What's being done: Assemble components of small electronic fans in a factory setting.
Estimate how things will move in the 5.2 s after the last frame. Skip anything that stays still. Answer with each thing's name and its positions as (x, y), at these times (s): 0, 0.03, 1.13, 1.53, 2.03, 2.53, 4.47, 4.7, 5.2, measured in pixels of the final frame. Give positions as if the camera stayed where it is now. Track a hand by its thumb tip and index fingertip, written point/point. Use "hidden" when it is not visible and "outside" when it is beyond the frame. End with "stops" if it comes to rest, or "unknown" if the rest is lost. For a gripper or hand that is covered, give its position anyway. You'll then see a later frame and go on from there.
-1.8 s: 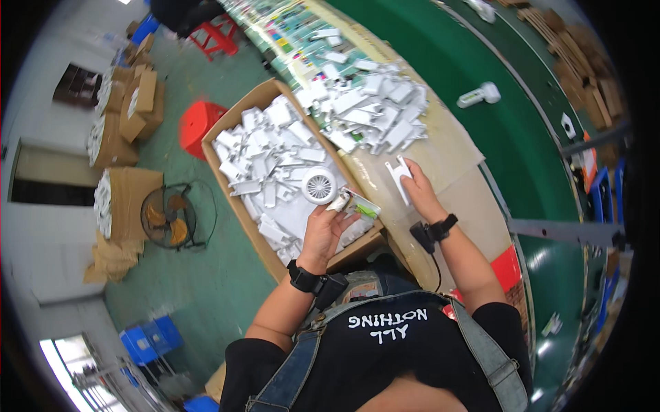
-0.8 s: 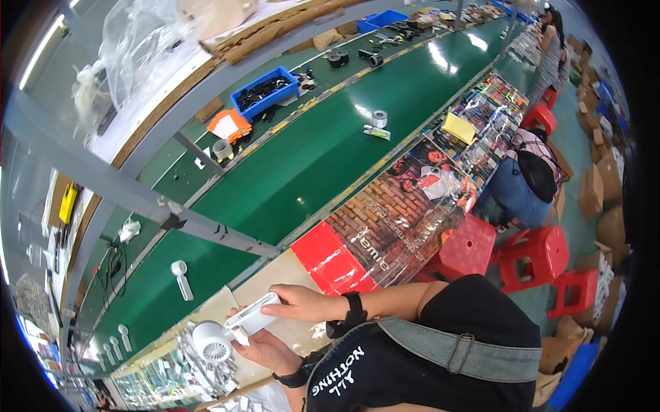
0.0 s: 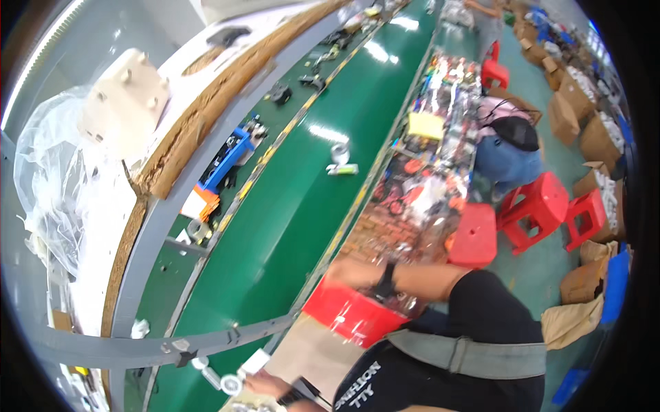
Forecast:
white handheld fan: (243, 374) (241, 370) (221, 354) stops
white handheld fan: (341, 162) (341, 162) (329, 299) (362, 356) (398, 368) (380, 373) (364, 398) outside outside
left hand: (246, 373)/(242, 369) (243, 367)/(240, 365) (298, 330)/(314, 314) (315, 347)/(330, 336) (347, 356)/(365, 346) (350, 362)/(357, 349) (375, 392)/(373, 388) outside outside
right hand: (329, 287)/(330, 288) (338, 263)/(338, 264) (342, 301)/(336, 305) (370, 335)/(353, 311) (405, 328)/(368, 327) (401, 336)/(372, 319) (371, 378)/(337, 378) (313, 400)/(306, 397) outside

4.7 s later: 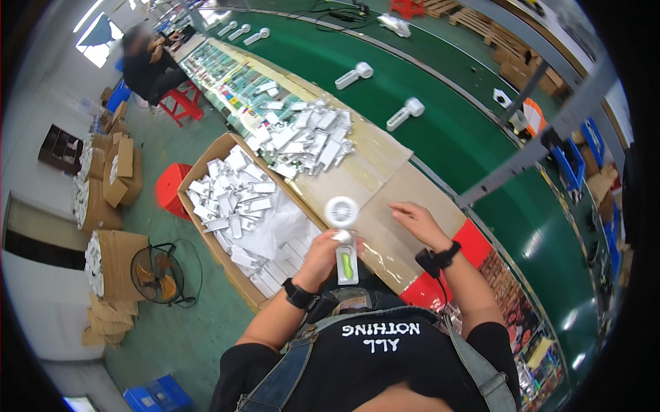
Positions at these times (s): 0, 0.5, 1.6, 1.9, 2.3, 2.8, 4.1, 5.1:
white handheld fan: (344, 239) (269, 210) (386, 215) (415, 223) (424, 220) (443, 147) (434, 127) (442, 130)
white plastic handle cover: hidden (332, 159) (409, 230) (439, 243) (435, 237) hidden hidden hidden
left hand: (347, 239)/(355, 232) (268, 217)/(275, 207) (398, 224)/(393, 203) (423, 228)/(423, 206) (427, 218)/(430, 214) (440, 154)/(437, 145) (340, 247)/(342, 238) (306, 236)/(310, 228)
right hand: (396, 217)/(391, 206) (341, 159)/(331, 152) (407, 242)/(426, 217) (448, 252)/(445, 249) (439, 245)/(432, 251) (434, 273)/(434, 276) (435, 163)/(437, 165) (444, 133)/(457, 138)

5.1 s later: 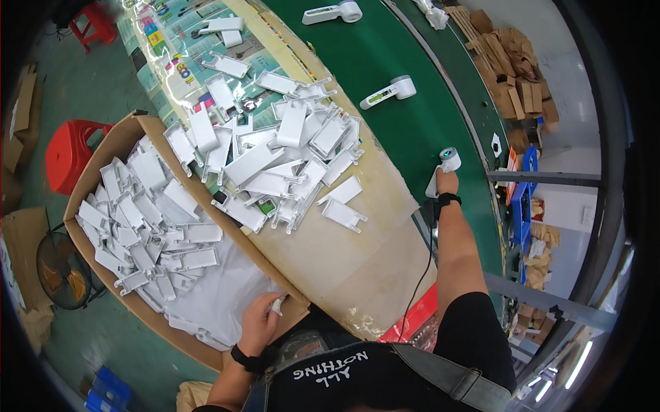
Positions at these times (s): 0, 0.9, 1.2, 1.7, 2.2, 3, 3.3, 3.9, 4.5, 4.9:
white handheld fan: (442, 170) (439, 154) (410, 106) stops
thin white packing sheet: (222, 291) (222, 291) (222, 291) (217, 286) (216, 312) (361, 240) (409, 256) (244, 332) (233, 319) (233, 319)
bunch of white plastic covers: hidden hidden hidden hidden hidden hidden hidden hidden (160, 266) (154, 244)
left hand: (275, 309)/(279, 298) (262, 331)/(251, 318) (227, 315)/(212, 297) (218, 330)/(215, 319) (206, 327)/(189, 310) (203, 316)/(191, 299) (196, 321)/(188, 304) (247, 347)/(244, 339) (160, 286)/(129, 277) (154, 258)/(118, 260)
right hand: (438, 167)/(445, 174) (429, 145)/(442, 144) (329, 278)/(318, 263) (238, 311)/(214, 292) (225, 329)/(212, 312) (453, 277)/(449, 264) (438, 300)/(434, 295) (264, 359)/(260, 352) (209, 243)/(177, 211) (192, 246)/(173, 211)

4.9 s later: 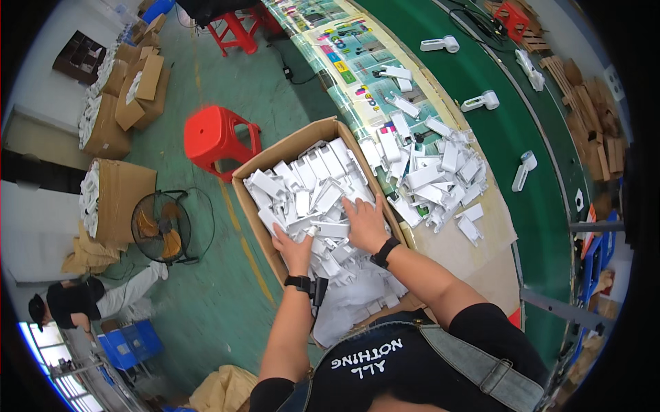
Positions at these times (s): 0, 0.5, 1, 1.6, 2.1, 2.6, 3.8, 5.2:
bunch of white plastic covers: (327, 218) (315, 205) (314, 204) (323, 144) (415, 113) (413, 108) hidden hidden
left hand: (312, 232)/(272, 225) (312, 225)/(283, 219) (315, 225)/(311, 217) (328, 177)/(316, 167) (411, 125)/(411, 121) (319, 147)/(318, 140) (335, 253)/(324, 241) (326, 286)/(301, 277)
right hand: (354, 230)/(349, 200) (326, 216)/(346, 200) (319, 221)/(322, 214) (338, 176)/(345, 154) (422, 121)/(422, 120) (446, 151)/(441, 139) (341, 247)/(349, 231) (411, 274)/(415, 253)

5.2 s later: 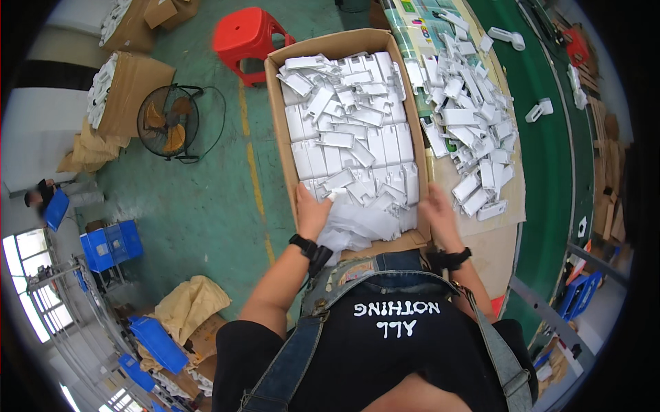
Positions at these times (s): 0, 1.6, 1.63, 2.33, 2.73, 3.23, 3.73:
bunch of white plastic covers: (363, 188) (352, 186) (352, 186) (347, 188) (339, 189) (333, 182) (370, 167)
left hand: (330, 196)/(306, 181) (338, 204)/(304, 186) (338, 204)/(304, 186) (340, 206)/(320, 184) (335, 203)/(315, 182) (330, 198)/(322, 180) (367, 179)/(357, 145)
right hand: (422, 208)/(430, 188) (374, 197)/(395, 180) (374, 197)/(393, 180) (354, 208)/(367, 187) (349, 206)/(361, 182) (335, 203)/(344, 183) (368, 189)/(378, 151)

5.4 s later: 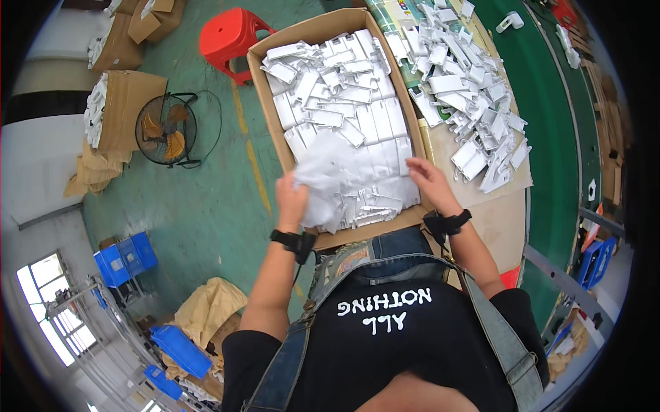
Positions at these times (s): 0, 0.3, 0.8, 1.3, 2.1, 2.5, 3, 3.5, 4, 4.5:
thin white packing sheet: (323, 181) (299, 213) (336, 231) (340, 228) (345, 221) (342, 166) (295, 205) (273, 253) (362, 201) (323, 227)
thin white packing sheet: (379, 168) (379, 168) (379, 168) (365, 165) (361, 176) (361, 181) (328, 178) (317, 207) (373, 177) (349, 196)
left hand: (302, 185)/(297, 175) (283, 200)/(277, 202) (328, 218)/(324, 208) (331, 220)/(329, 211) (361, 204)/(355, 158) (324, 170)/(332, 148) (270, 209)/(263, 184) (255, 233)/(248, 230) (364, 216)/(359, 185) (338, 208)/(340, 166)
right hand: (415, 175)/(414, 158) (398, 192)/(396, 169) (391, 199)/(389, 188) (386, 172)/(384, 161) (373, 181)/(370, 176) (400, 160)/(401, 147) (400, 192)/(411, 175) (403, 166)/(403, 146) (370, 190)/(353, 171) (358, 206)/(355, 185)

